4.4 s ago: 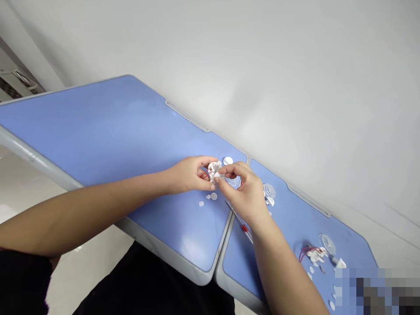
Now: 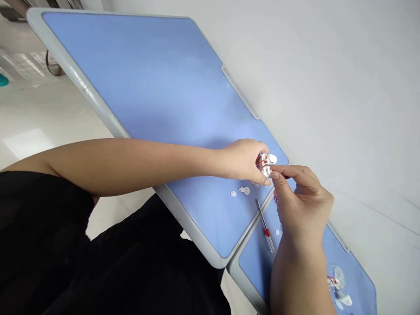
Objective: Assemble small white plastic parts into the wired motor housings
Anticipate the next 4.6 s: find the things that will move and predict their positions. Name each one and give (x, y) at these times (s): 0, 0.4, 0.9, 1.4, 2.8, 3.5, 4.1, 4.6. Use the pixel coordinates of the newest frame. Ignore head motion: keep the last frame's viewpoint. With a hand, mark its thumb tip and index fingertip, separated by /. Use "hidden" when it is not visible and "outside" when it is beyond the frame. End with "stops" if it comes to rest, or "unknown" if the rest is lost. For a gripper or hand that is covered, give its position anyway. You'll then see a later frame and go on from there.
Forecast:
left hand: (268, 185)/(271, 166) (269, 186)/(271, 164) (270, 185)/(269, 166) (269, 185)/(273, 163) (271, 187)/(279, 156) (273, 183)/(275, 153) (271, 189)/(280, 160) (270, 189)/(279, 162)
right hand: (273, 172)/(271, 170) (274, 173)/(271, 171) (271, 173)/(272, 170) (271, 174)/(272, 170) (270, 175)/(273, 172) (402, 210)/(397, 209) (284, 185)/(283, 183) (270, 178)/(270, 175)

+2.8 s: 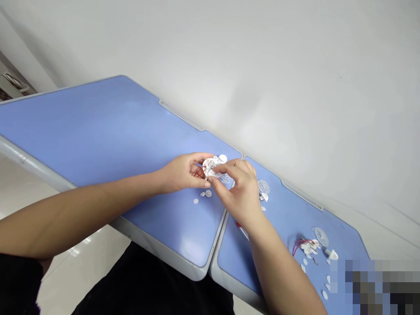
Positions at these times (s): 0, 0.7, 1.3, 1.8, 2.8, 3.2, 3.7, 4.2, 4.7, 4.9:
small white cylindrical part: hidden hidden hidden (212, 179) (197, 210) stops
left hand: (213, 187)/(218, 159) (213, 183)/(215, 157) (213, 189)/(219, 162) (213, 189)/(219, 163) (213, 185)/(215, 159) (213, 188)/(219, 161) (212, 192)/(219, 164) (212, 194)/(220, 168) (213, 185)/(217, 160) (213, 185)/(217, 160)
right hand: (212, 176)/(213, 174) (284, 171)/(280, 172) (220, 182)/(218, 180) (213, 179)/(212, 177) (201, 212)/(199, 208) (221, 180)/(218, 177) (216, 183)/(211, 180) (214, 182)/(213, 182) (215, 203)/(211, 204) (207, 210)/(204, 211)

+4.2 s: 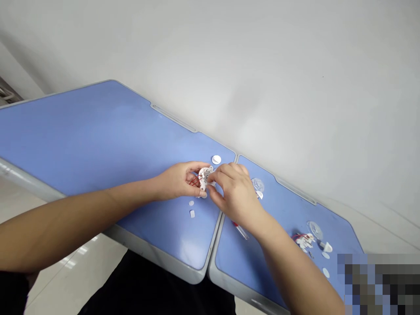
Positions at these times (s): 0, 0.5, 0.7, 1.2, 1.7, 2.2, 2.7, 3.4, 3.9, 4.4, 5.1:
white wired motor housing: (205, 178) (205, 169) (206, 170) (205, 170) (206, 172) (205, 174) (206, 175) (205, 174) (204, 174) (205, 173) (205, 169)
small white cylindrical part: (192, 214) (192, 214) (192, 214) (192, 215) (205, 204) (206, 178) (205, 178) (204, 177) (204, 178) (200, 179) hidden
left hand: (207, 196)/(214, 169) (207, 187)/(211, 161) (207, 187)/(211, 162) (207, 187)/(211, 161) (208, 189)/(210, 162) (208, 192)/(213, 165) (209, 193)/(213, 169) (209, 192)/(210, 173) (209, 193)/(211, 173) (209, 192)/(213, 171) (207, 188)/(212, 162)
right hand: (209, 183)/(207, 183) (210, 205)/(207, 205) (203, 212)/(200, 213) (194, 216)/(191, 212) (207, 204)/(205, 202) (209, 178)/(207, 178) (211, 179)/(210, 177) (211, 177)/(209, 176) (211, 178)/(210, 177) (208, 180)/(206, 179) (215, 206)/(210, 207)

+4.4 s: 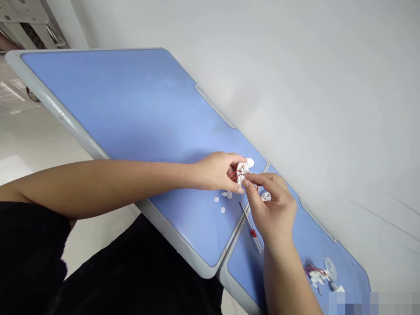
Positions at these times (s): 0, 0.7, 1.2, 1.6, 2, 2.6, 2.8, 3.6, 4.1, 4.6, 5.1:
small white plastic gear: (222, 210) (222, 210) (223, 210) (225, 208) (255, 190) (250, 187) (249, 187) (251, 186) (254, 185) (255, 185) (260, 185)
left hand: (244, 194)/(250, 172) (245, 190)/(254, 164) (245, 189)/(252, 161) (245, 187)/(249, 158) (246, 192)/(253, 163) (245, 199)/(253, 170) stops
right hand: (246, 182)/(244, 179) (241, 209)/(236, 208) (228, 212)/(223, 214) (229, 210)/(224, 212) (258, 195)/(254, 195) (253, 189)/(249, 186) (252, 189)/(250, 187) (251, 188)/(251, 186) (255, 186)/(256, 186) (256, 187)/(254, 185) (260, 187)/(259, 185)

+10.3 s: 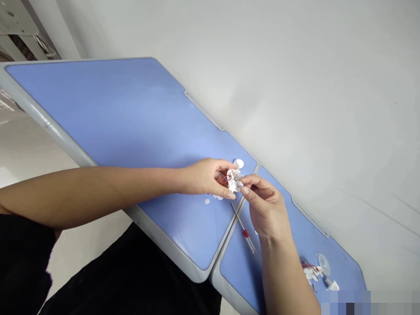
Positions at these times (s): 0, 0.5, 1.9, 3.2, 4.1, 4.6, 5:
white wired motor housing: (234, 179) (233, 179) (232, 179) (231, 162) stops
left hand: (237, 200)/(243, 179) (235, 200)/(242, 179) (232, 199)/(242, 178) (232, 178)/(234, 151) stops
right hand: (241, 187)/(243, 182) (237, 188)/(236, 184) (235, 187)/(234, 184) (229, 198)/(221, 198) (228, 184)/(221, 182) (217, 176)/(213, 178) (231, 181)/(229, 183)

